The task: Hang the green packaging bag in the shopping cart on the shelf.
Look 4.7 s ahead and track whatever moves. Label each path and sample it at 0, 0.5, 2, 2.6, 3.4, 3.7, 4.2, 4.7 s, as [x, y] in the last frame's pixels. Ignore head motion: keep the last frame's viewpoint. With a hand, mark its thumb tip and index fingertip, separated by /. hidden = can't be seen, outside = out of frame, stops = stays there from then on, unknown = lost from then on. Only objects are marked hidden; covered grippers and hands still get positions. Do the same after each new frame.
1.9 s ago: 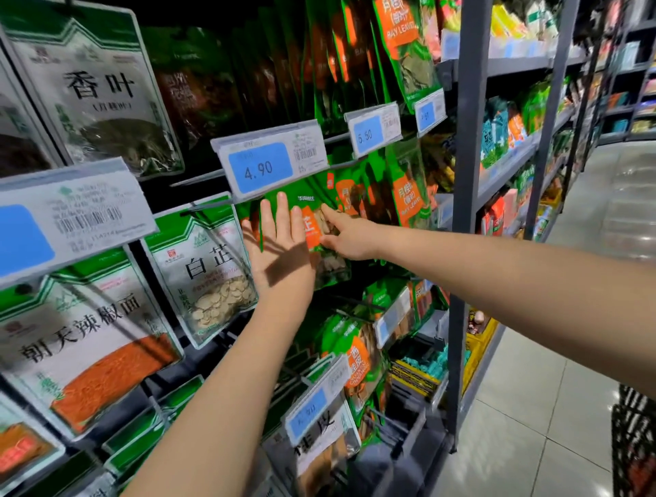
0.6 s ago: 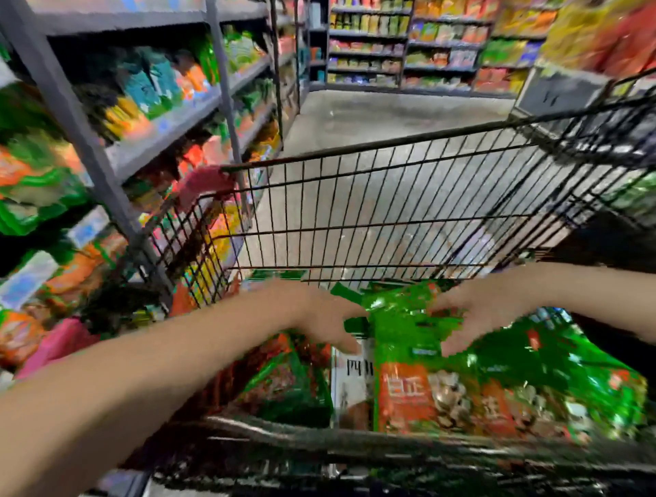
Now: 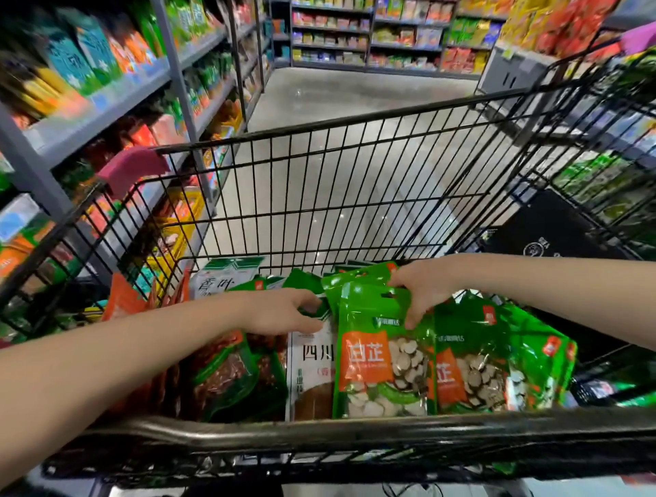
green bag of angelica slices with orange label: [384, 354] [337, 281] [277, 186] [183, 169] outside outside outside outside
green bag of angelica slices with orange label: hidden [408, 305] [362, 205] [319, 163] outside outside outside outside
green bag of angelica slices with orange label: hidden [420, 327] [388, 218] hidden hidden hidden hidden hidden
left hand: [324, 322]/[321, 299] [331, 294]/[337, 287] [287, 204]/[280, 195] [195, 181]/[200, 168] outside outside outside outside
right hand: [401, 330]/[388, 296] [382, 248]/[366, 235] [379, 162]/[366, 156] outside/[297, 40] outside outside unknown

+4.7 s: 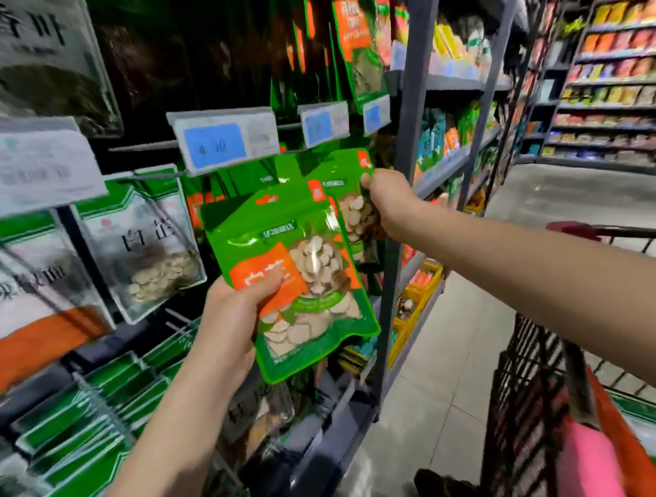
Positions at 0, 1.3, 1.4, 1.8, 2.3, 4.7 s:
green bag of angelica slices with orange label: [292, 279] [268, 267] [276, 261] [270, 244] [267, 249] [266, 218]
green bag of angelica slices with orange label: hidden [290, 181] [316, 216] [336, 211] [330, 205] hidden
left hand: [283, 269]/[282, 254] [260, 257]/[258, 248] [269, 250]/[269, 245] [268, 236]/[272, 237] [262, 243]/[263, 242] [254, 215]/[232, 185]
right hand: [368, 180]/[363, 186] [303, 192]/[304, 212] [311, 204]/[306, 216] [354, 170]/[354, 180] [351, 159]/[351, 170] [280, 232]/[282, 192]

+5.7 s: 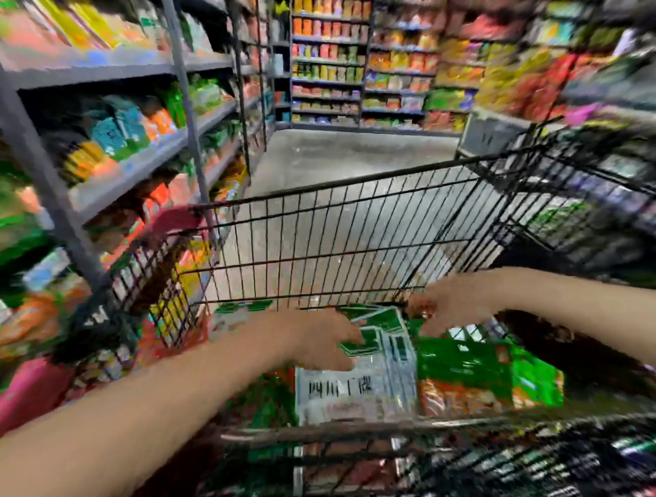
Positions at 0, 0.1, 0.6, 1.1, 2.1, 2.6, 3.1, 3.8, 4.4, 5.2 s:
green bag of angelica slices with orange label: [463, 384] [463, 384] [491, 403] [485, 413] [443, 326] [427, 341] [365, 354] [357, 268] [303, 253] [29, 286]
green bag of angelica slices with orange label: hidden hidden hidden hidden hidden hidden [397, 288] [371, 203] [328, 158] [23, 135]
green bag of angelica slices with orange label: [535, 381] [535, 381] [535, 381] [535, 381] [535, 381] [535, 381] [507, 404] [493, 279] [460, 222] outside
left hand: [361, 356]/[370, 328] [380, 366]/[393, 331] [391, 392]/[414, 351] [392, 386]/[417, 352] [425, 313]/[405, 304] [415, 311]/[412, 310] [375, 306]/[372, 306] [348, 231]/[349, 231] [292, 199]/[294, 200] outside
right hand: [414, 330]/[408, 309] [456, 347]/[443, 316] [515, 373]/[504, 360] [505, 394]/[496, 372] [443, 296]/[433, 282] [414, 278]/[411, 265] [511, 372]/[481, 351] [461, 240]/[459, 243] [420, 146]/[414, 154] [87, 97]/[121, 130]

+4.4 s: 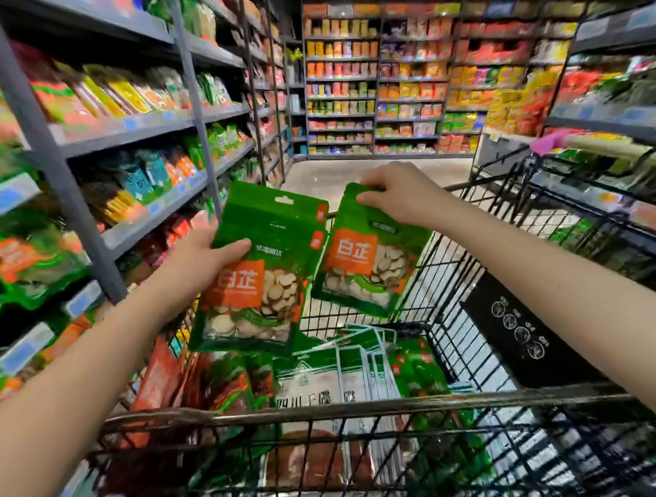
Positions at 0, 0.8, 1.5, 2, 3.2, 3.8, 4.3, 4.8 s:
green bag of angelica slices with orange label: [256, 282] [53, 312] outside outside outside outside outside outside
green bag of angelica slices with orange label: [279, 205] [51, 208] outside outside outside outside outside outside
green bag of angelica slices with orange label: [369, 254] [81, 203] outside outside outside outside hidden hidden
left hand: [251, 239]/[253, 239] [11, 253]/[16, 253] outside outside outside outside outside outside
right hand: [355, 191]/[355, 196] [93, 180]/[119, 197] outside outside/[0, 255] outside outside outside outside

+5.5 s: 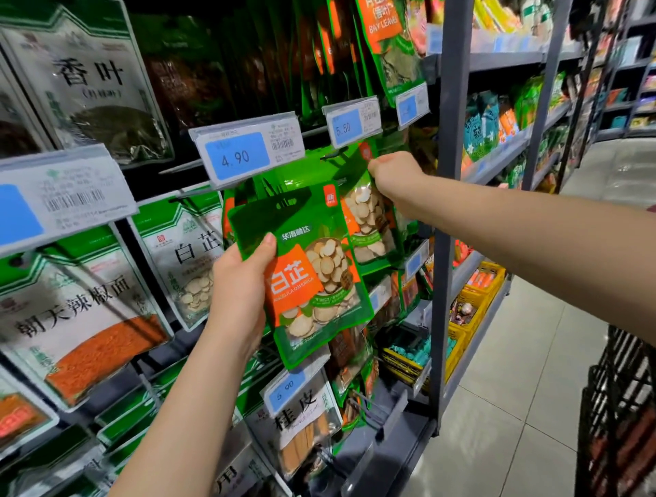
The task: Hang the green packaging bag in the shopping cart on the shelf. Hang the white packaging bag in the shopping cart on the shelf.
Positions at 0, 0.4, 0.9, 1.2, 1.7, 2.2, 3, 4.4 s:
green bag of angelica slices with orange label: [304, 273] [329, 254] [354, 221] [345, 222] [352, 221] [324, 218] [330, 217] hidden
left hand: [275, 233]/[277, 235] [293, 213]/[295, 220] [323, 168]/[328, 190] [316, 166]/[328, 189] [319, 161]/[326, 192] [336, 239]/[313, 203] [337, 234]/[319, 199] outside
right hand: [369, 159]/[368, 174] [340, 169]/[339, 187] [370, 154]/[372, 170] [365, 153]/[372, 164] [368, 148]/[372, 157] [340, 199]/[343, 174] [365, 236]/[359, 203] unknown

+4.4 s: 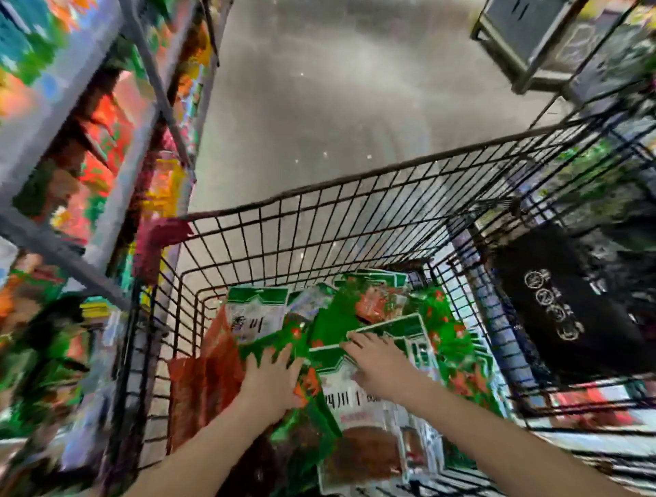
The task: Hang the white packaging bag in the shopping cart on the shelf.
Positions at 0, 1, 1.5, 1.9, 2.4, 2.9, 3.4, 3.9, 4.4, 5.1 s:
green bag of angelica slices with orange label: [369, 305] [394, 281] [424, 331] [344, 379] [340, 392] [330, 395] [350, 366] [284, 328] outside outside
white bag of Sichuan chili seasoning: [357, 415] [357, 415] [357, 415] [357, 415] [357, 415] [372, 446] [414, 403] [368, 298] outside outside
left hand: [304, 394]/[300, 349] [353, 360]/[340, 324] [337, 342]/[331, 340] [324, 374]/[319, 358] [320, 381]/[315, 363] [308, 387]/[306, 366] [330, 353]/[318, 350] [233, 291]/[228, 280] outside outside
right hand: [353, 371]/[343, 339] [417, 288]/[422, 281] [444, 354]/[445, 340] [416, 367]/[421, 364] [395, 369]/[404, 363] [377, 383]/[394, 368] [407, 341]/[410, 347] [351, 279]/[339, 268] outside outside

